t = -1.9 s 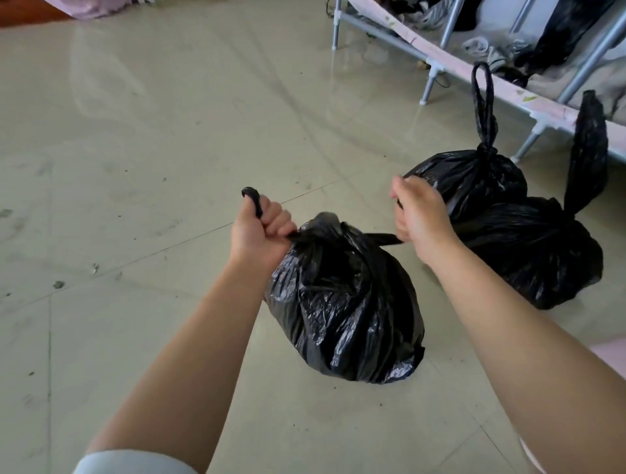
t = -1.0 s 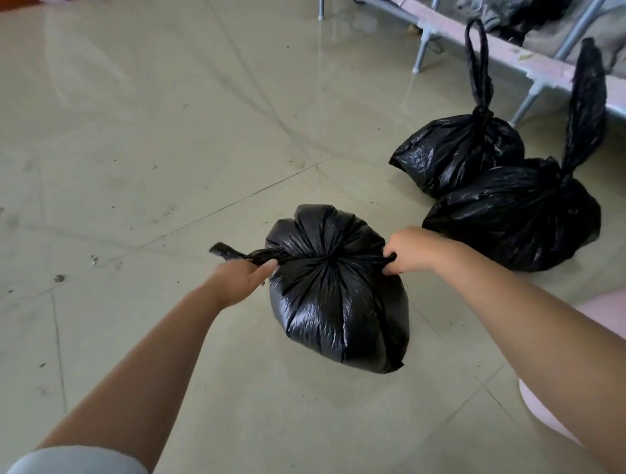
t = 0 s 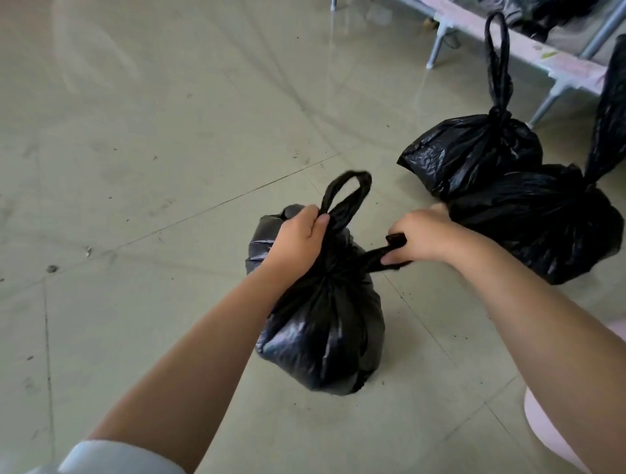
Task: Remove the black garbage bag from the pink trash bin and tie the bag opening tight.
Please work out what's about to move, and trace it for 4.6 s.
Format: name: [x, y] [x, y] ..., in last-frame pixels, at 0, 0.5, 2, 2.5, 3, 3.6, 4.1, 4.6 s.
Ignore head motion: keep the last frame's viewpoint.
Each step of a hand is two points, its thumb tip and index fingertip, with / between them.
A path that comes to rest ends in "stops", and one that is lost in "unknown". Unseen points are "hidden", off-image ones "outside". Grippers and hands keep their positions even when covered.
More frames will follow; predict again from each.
black garbage bag: [321, 308] [317, 306] [334, 283] [341, 288] [356, 324] stops
left hand: [323, 210]/[315, 230] [355, 260]/[313, 244] [320, 225]/[323, 224] [321, 276]/[309, 258] [300, 242]/[307, 226] [323, 260]/[328, 253] [322, 259]/[323, 266] [292, 219]/[307, 238]
right hand: [377, 256]/[402, 257] [399, 197]/[401, 197] [338, 242]/[347, 262] [353, 258]/[322, 223] [341, 266]/[329, 257] [339, 281]/[358, 288] [346, 236]/[326, 227] [352, 244]/[352, 245]

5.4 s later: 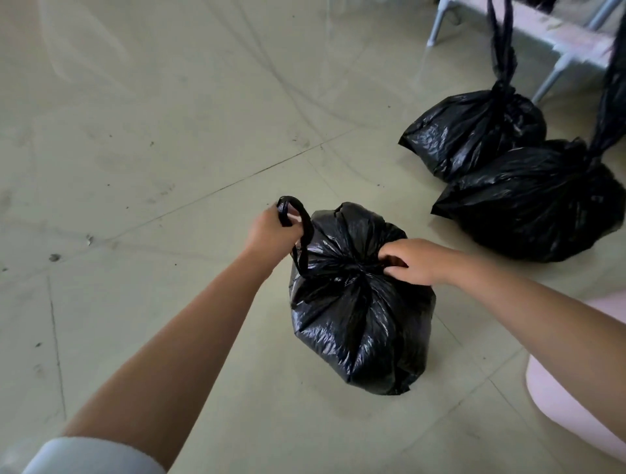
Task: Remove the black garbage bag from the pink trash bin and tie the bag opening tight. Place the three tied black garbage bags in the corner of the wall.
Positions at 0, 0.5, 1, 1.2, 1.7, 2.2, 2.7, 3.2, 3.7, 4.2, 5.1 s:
black garbage bag: [362, 303] [414, 261] [493, 151] [503, 131] [446, 57] [422, 68] [437, 43] outside outside outside outside
wide black garbage bag: [533, 201] [533, 201] [533, 201] [546, 191] [526, 190] [522, 196] [517, 159] outside outside outside outside
small black garbage bag: [472, 130] [472, 130] [472, 130] [472, 130] [472, 130] [468, 120] [459, 102] outside outside outside outside
left hand: [299, 225]/[303, 222] [450, 97]/[463, 87] [467, 10]/outside outside [432, 3]/outside [425, 31]/[428, 27] [432, 12]/[425, 29] outside outside outside outside
right hand: [379, 265]/[372, 257] [536, 108]/[535, 114] outside outside [564, 17]/[565, 5] [484, 21]/[499, 25] [496, 14]/[505, 19] outside outside outside outside

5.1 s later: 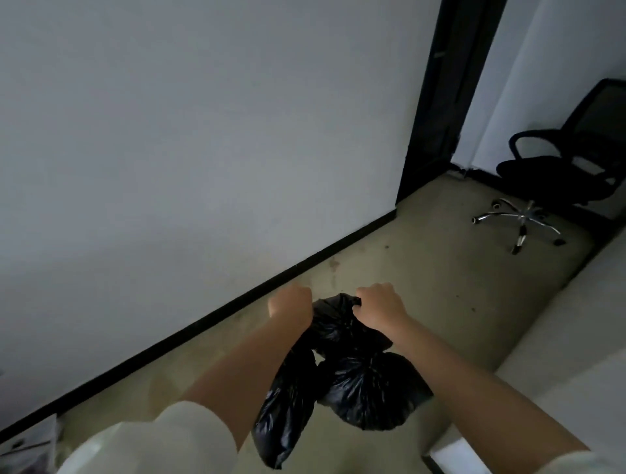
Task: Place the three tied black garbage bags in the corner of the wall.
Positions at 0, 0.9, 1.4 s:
black garbage bag: [286, 401] [381, 181] [377, 202]
wide black garbage bag: [372, 389] [415, 187] [398, 202]
small black garbage bag: [342, 325] [397, 188] [383, 211]
left hand: [301, 303]/[303, 297] [377, 175]/[375, 179] [368, 200]/[367, 204]
right hand: [356, 300]/[359, 295] [414, 172]/[411, 177] [400, 194]/[396, 198]

